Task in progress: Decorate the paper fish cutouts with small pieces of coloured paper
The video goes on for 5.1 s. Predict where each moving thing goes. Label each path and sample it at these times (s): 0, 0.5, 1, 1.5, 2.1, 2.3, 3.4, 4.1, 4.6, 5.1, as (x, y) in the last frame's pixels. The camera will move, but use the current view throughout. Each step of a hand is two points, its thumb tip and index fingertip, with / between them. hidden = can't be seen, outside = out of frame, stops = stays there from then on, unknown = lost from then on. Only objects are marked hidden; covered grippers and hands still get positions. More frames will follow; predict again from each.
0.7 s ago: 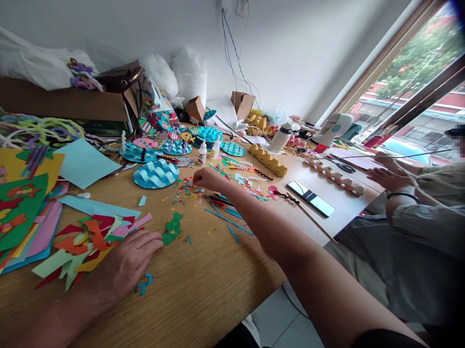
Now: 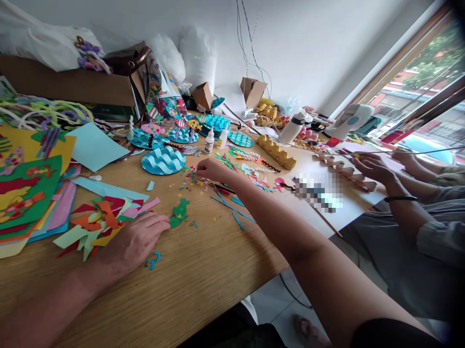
tiny coloured paper piece: hidden (202, 171) (203, 172) (191, 184) (191, 191) (191, 200) (186, 209) hidden hidden (186, 210)
left hand: (157, 229)/(171, 229) (157, 231)/(170, 229) (166, 214)/(171, 206) (192, 188)/(193, 185) (191, 192)/(189, 189) (185, 197)/(185, 196) (168, 227)/(172, 236) (176, 221)/(179, 225) (169, 229)/(172, 233) (170, 225)/(173, 225)
right hand: (197, 173)/(198, 175) (201, 168)/(204, 173) (202, 168)/(204, 171) (193, 186)/(197, 184) (193, 190)/(194, 188) (194, 202)/(192, 203) (191, 210)/(189, 211) (206, 201)/(199, 203) (190, 211)/(189, 211) (190, 210)/(189, 211)

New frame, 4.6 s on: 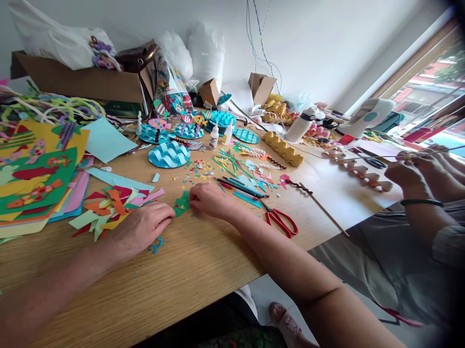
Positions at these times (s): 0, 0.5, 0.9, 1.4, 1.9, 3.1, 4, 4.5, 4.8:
tiny coloured paper piece: hidden (188, 201) (185, 195) (183, 194) (185, 192) (185, 205) (185, 207) hidden hidden
left hand: (171, 217)/(175, 222) (172, 214)/(176, 215) (188, 198)/(188, 201) (186, 194)/(185, 196) (186, 193)/(185, 195) (171, 215)/(180, 218) (165, 220)/(181, 218) (162, 222)/(179, 220) (162, 222)/(178, 222)
right hand: (193, 202)/(192, 203) (192, 201)/(191, 203) (187, 198)/(188, 200) (187, 195)/(187, 196) (187, 194)/(188, 198) (192, 208)/(190, 211) stops

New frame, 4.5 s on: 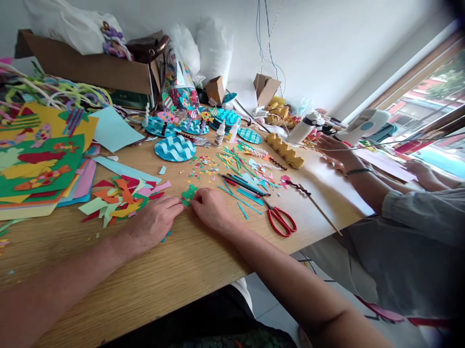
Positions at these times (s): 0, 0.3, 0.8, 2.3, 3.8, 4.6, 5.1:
left hand: (170, 213)/(185, 212) (170, 213)/(184, 214) (170, 214)/(185, 212) (170, 213)/(185, 211) (175, 211)/(189, 209) (175, 207)/(190, 205) (175, 208)/(191, 204)

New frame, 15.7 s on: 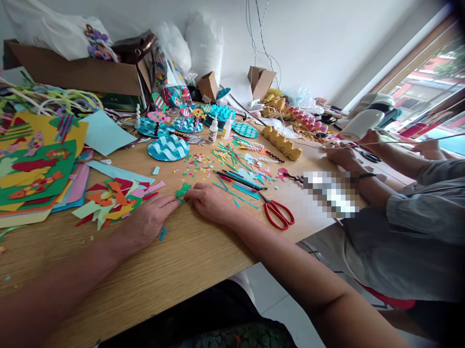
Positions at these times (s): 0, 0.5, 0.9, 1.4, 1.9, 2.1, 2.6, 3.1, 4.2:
left hand: (162, 211)/(184, 203) (163, 213)/(183, 207) (162, 210)/(182, 204) (164, 192)/(163, 189) (174, 201)/(171, 206) (178, 201)/(179, 204) (169, 194)/(173, 198) (170, 197)/(176, 198) (165, 191)/(172, 192)
right hand: (194, 199)/(182, 199) (195, 200)/(181, 199) (196, 190)/(185, 190) (218, 286)/(212, 292) (224, 222)/(219, 230) (224, 205)/(220, 211) (216, 182)/(213, 186) (219, 162)/(215, 165) (216, 162)/(213, 162)

